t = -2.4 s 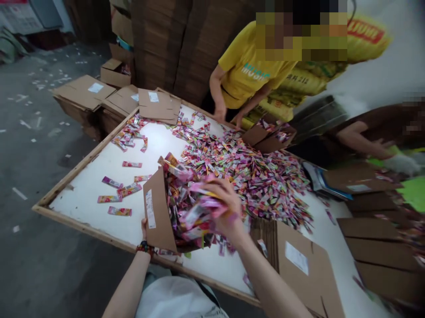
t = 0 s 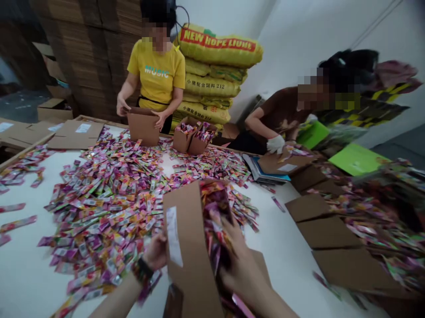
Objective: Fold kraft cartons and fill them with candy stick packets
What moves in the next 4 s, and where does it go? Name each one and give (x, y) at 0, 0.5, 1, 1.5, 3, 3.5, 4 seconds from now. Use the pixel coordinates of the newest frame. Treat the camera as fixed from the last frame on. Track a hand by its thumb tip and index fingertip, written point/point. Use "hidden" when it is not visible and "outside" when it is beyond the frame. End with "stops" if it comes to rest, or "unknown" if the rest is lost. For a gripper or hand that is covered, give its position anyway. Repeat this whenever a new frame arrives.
kraft carton with white label: (196, 252) (243, 177) (246, 170) (246, 170) (246, 170) hidden hidden
kraft carton with white label: (258, 265) (258, 265) (258, 265) (231, 300) (246, 317) outside (64, 280)
right hand: (216, 250)/(210, 212) (257, 175)/(250, 166) (273, 195)/(272, 190) (231, 231)/(233, 225) unknown

